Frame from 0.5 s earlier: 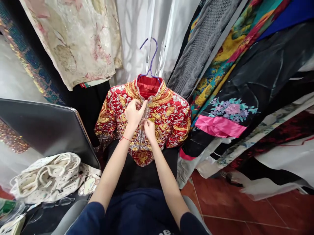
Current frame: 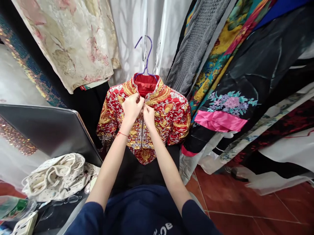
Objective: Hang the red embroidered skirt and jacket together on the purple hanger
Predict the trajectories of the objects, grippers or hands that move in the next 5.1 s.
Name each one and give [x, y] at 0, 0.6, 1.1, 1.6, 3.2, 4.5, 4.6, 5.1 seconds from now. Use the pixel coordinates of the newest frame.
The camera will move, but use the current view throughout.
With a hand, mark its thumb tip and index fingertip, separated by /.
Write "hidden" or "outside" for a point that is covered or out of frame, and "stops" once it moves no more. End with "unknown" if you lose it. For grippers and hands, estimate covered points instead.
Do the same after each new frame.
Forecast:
red and gold embroidered jacket: [146, 116] [146, 116] [147, 114] [148, 113] [162, 123] [181, 137] [179, 140] [153, 177]
left hand: [140, 98]/[139, 104] [137, 99]/[133, 105] [142, 138]/[142, 142] [137, 139]/[135, 145] [115, 90]/[113, 89] [165, 146]/[171, 144] [174, 154]/[176, 141] [144, 144]/[143, 148]
right hand: [143, 102]/[141, 111] [142, 120]/[138, 126] [141, 140]/[140, 142] unknown

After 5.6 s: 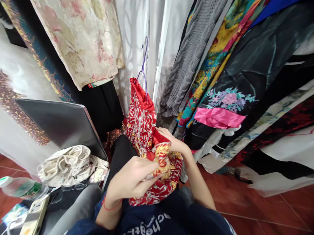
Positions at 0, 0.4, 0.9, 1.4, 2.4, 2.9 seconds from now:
red and gold embroidered jacket: [157, 171] [152, 151] [145, 143] [130, 141] [41, 119] [56, 118]
black smartphone: hidden hidden hidden hidden [40, 207] [53, 206]
left hand: [159, 176]/[155, 183] [133, 141]/[137, 134] [143, 105]/[135, 104] [105, 94]/[114, 104] [1, 131]/[19, 124] [74, 196]/[70, 191]
right hand: [157, 147]/[151, 133] [188, 129]/[184, 126] [160, 131]/[164, 122] [137, 113]/[139, 113] [60, 127]/[61, 123] [73, 134]/[76, 134]

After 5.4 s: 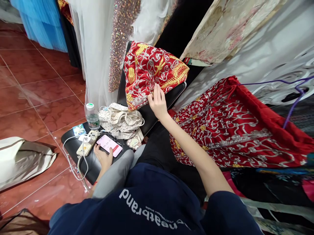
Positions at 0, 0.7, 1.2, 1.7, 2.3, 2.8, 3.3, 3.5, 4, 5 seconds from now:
red embroidered skirt: [235, 131] [235, 131] [235, 131] [235, 131] [229, 123] [256, 127] [244, 129] [250, 129] [257, 132] [253, 135]
left hand: [114, 149]/[110, 142] [150, 194]/[152, 183] unknown
right hand: [151, 97]/[149, 97] [153, 102]/[148, 98] [155, 104]/[148, 97] [168, 110]/[164, 108] [259, 112]/[249, 116] [235, 106]/[226, 111] [283, 159]/[260, 159] [272, 144]/[265, 141] [254, 119]/[245, 123] [242, 106]/[237, 108]

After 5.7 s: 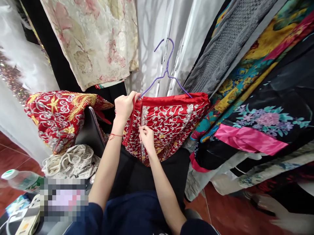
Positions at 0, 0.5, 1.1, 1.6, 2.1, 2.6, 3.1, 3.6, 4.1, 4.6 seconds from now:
red embroidered skirt: [162, 127] [158, 129] [159, 129] [156, 130] [155, 131] [162, 144] [163, 152] [163, 155] [163, 158] [160, 155]
left hand: [139, 94]/[136, 97] [138, 103]/[136, 101] [125, 98]/[129, 94] [114, 101]/[118, 96] [120, 108]/[122, 100] [124, 122]/[129, 117] [135, 142]/[140, 142] [155, 157]/[156, 155] [157, 148]/[150, 143] [147, 143]/[146, 140]
right hand: [139, 126]/[139, 133] [167, 113]/[166, 118] [198, 103]/[192, 103] [198, 102]/[194, 103] [197, 103]/[192, 108] [191, 149]/[193, 134] [185, 148]/[186, 147] [178, 161]/[182, 161] [180, 163]/[183, 162] [180, 156]/[183, 155]

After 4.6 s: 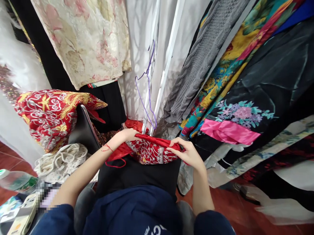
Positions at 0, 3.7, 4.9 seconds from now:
red embroidered skirt: [149, 149] [98, 144] [156, 140]
right hand: [167, 149]/[170, 148] [132, 145]/[126, 125] [187, 135]/[185, 132]

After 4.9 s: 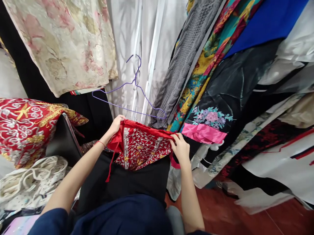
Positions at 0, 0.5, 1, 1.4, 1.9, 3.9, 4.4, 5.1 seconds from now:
red embroidered skirt: [143, 146] [139, 144] [140, 143] [142, 145] [138, 143] [137, 139] [128, 135] [126, 135]
left hand: [123, 118]/[125, 120] [123, 106]/[124, 109] unknown
right hand: [171, 139]/[170, 137] [165, 138]/[163, 136] [164, 139]/[163, 136] [168, 139]/[168, 137] [169, 129]/[166, 129] [153, 114]/[151, 114] [155, 116]/[154, 117] [158, 114]/[157, 113]

